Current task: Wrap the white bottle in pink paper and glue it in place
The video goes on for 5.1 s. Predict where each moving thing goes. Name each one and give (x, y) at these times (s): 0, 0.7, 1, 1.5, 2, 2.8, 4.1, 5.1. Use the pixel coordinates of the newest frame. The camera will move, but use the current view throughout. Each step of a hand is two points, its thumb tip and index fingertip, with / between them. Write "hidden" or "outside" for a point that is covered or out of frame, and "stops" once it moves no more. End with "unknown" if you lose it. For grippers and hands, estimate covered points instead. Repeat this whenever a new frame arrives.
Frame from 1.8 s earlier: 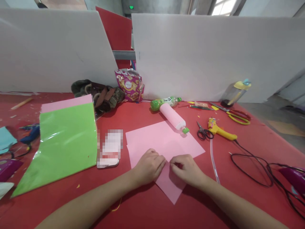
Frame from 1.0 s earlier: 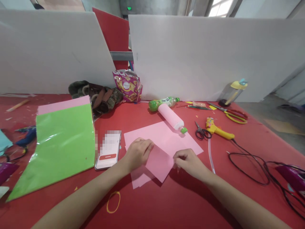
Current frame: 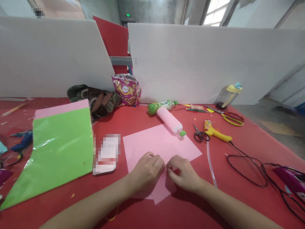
small pink paper piece: (163, 181) (162, 163) (166, 169) (164, 161) (166, 167) (160, 152) (161, 151) (165, 168)
left hand: (160, 165)/(160, 171) (155, 153)/(157, 154) (163, 160)/(164, 163) (150, 146)/(152, 148) (160, 163)/(165, 164) (148, 145)/(152, 146) (144, 138)/(146, 143) (161, 178)/(160, 157)
right hand: (171, 168)/(168, 173) (172, 158)/(169, 158) (173, 162)/(168, 164) (178, 155)/(173, 158) (174, 161)/(170, 164) (175, 156)/(172, 153) (178, 148)/(183, 154) (174, 152)/(171, 152)

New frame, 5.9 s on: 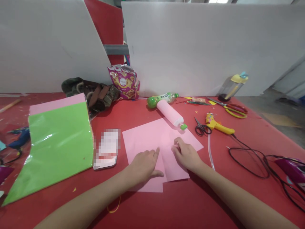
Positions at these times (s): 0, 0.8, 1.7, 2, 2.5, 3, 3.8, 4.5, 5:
small pink paper piece: (169, 160) (171, 153) (173, 144) (169, 157) (161, 143) (154, 135) (157, 139) (148, 126) (152, 125)
black-handled scissors: (201, 128) (201, 128) (201, 128) (201, 128) (200, 126) (199, 131) (195, 132) (179, 142) (177, 145)
left hand: (164, 173)/(159, 149) (165, 168)/(156, 144) (159, 157)/(153, 140) (158, 153)/(159, 141) (152, 145)/(149, 134) (153, 146)/(156, 142) (151, 148)/(156, 144) (148, 144)/(146, 131) (149, 143)/(147, 131)
right hand: (175, 147)/(174, 146) (176, 146)/(174, 145) (182, 143)/(179, 140) (180, 151)/(172, 156) (195, 133)/(198, 132) (198, 134)/(199, 134) (203, 138)/(200, 135) (180, 145)/(187, 146) (176, 151)/(180, 150)

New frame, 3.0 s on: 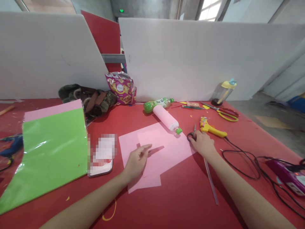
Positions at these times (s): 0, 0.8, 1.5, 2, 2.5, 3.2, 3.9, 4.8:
small pink paper piece: (150, 139) (152, 143) (143, 131) (147, 129) (151, 134) stops
black-handled scissors: (193, 134) (190, 136) (174, 145) (171, 149) stops
left hand: (148, 150)/(152, 146) (146, 152)/(151, 148) (144, 149)/(141, 136) (144, 148)/(142, 136) (146, 149)/(148, 140) (147, 151)/(149, 140) stops
right hand: (192, 137)/(193, 137) (197, 141)/(194, 138) (174, 148)/(181, 149) (170, 155)/(174, 153) (171, 153)/(173, 154) (171, 152)/(173, 155) (170, 152)/(172, 155) (168, 153)/(171, 156)

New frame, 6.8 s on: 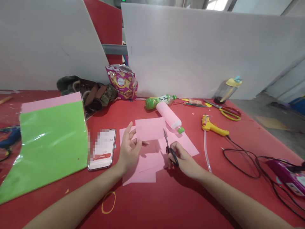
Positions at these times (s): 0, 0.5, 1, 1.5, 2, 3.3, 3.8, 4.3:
small pink paper piece: (150, 129) (145, 140) (144, 143) (144, 142) (144, 136) (148, 133) (146, 138) (148, 136)
black-handled scissors: (169, 149) (164, 155) (164, 155) (164, 156) (164, 155) (163, 157) stops
left hand: (142, 138)/(133, 123) (152, 143)/(156, 153) (151, 147)/(151, 159) (151, 146)/(149, 158) (147, 143)/(145, 157) (152, 145)/(150, 157) (153, 148)/(152, 162) (152, 148)/(147, 163)
right hand: (167, 154)/(174, 153) (162, 160)/(169, 159) (163, 160)/(168, 161) (163, 160)/(169, 160) (162, 163)/(170, 161) (162, 163)/(170, 162) (161, 168)/(168, 164) (162, 167)/(169, 163)

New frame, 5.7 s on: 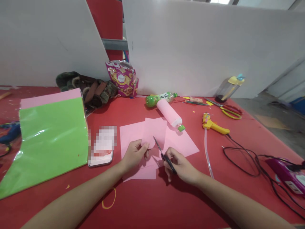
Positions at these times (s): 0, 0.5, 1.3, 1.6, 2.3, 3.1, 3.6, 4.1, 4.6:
small pink paper piece: (154, 134) (153, 135) (157, 136) (156, 137) (157, 140) (153, 141) (156, 146) (155, 145) (152, 142)
left hand: (149, 143)/(148, 153) (154, 144)/(152, 155) (150, 141)/(148, 150) (153, 144)/(152, 153) (153, 144)/(152, 154) (151, 143)/(149, 153) (155, 149)/(150, 162) (154, 148)/(148, 160) (149, 142)/(146, 151)
right hand: (162, 161)/(170, 160) (162, 165)/(169, 162) (161, 162)/(171, 160) (161, 166)/(169, 162) (161, 163)/(171, 162) (168, 159)/(163, 169) (164, 163)/(167, 166) (163, 162)/(169, 165) (161, 163)/(171, 165)

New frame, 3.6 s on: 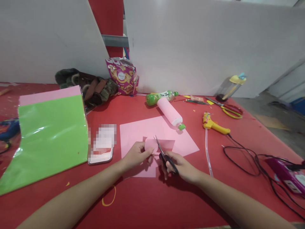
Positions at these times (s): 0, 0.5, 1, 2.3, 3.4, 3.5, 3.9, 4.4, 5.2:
left hand: (156, 148)/(151, 160) (154, 147)/(148, 158) (149, 141)/(146, 149) (153, 146)/(148, 155) (154, 147)/(150, 155) (155, 147)/(150, 156) (154, 146)/(149, 155) (149, 141)/(146, 149) (149, 139)/(145, 146)
right hand: (164, 162)/(167, 164) (163, 161)/(169, 164) (161, 162)/(171, 163) (161, 166)/(172, 164) (162, 163)/(170, 164) (163, 163)/(170, 164) (162, 162)/(172, 163) (162, 162)/(173, 163) (163, 159)/(174, 161)

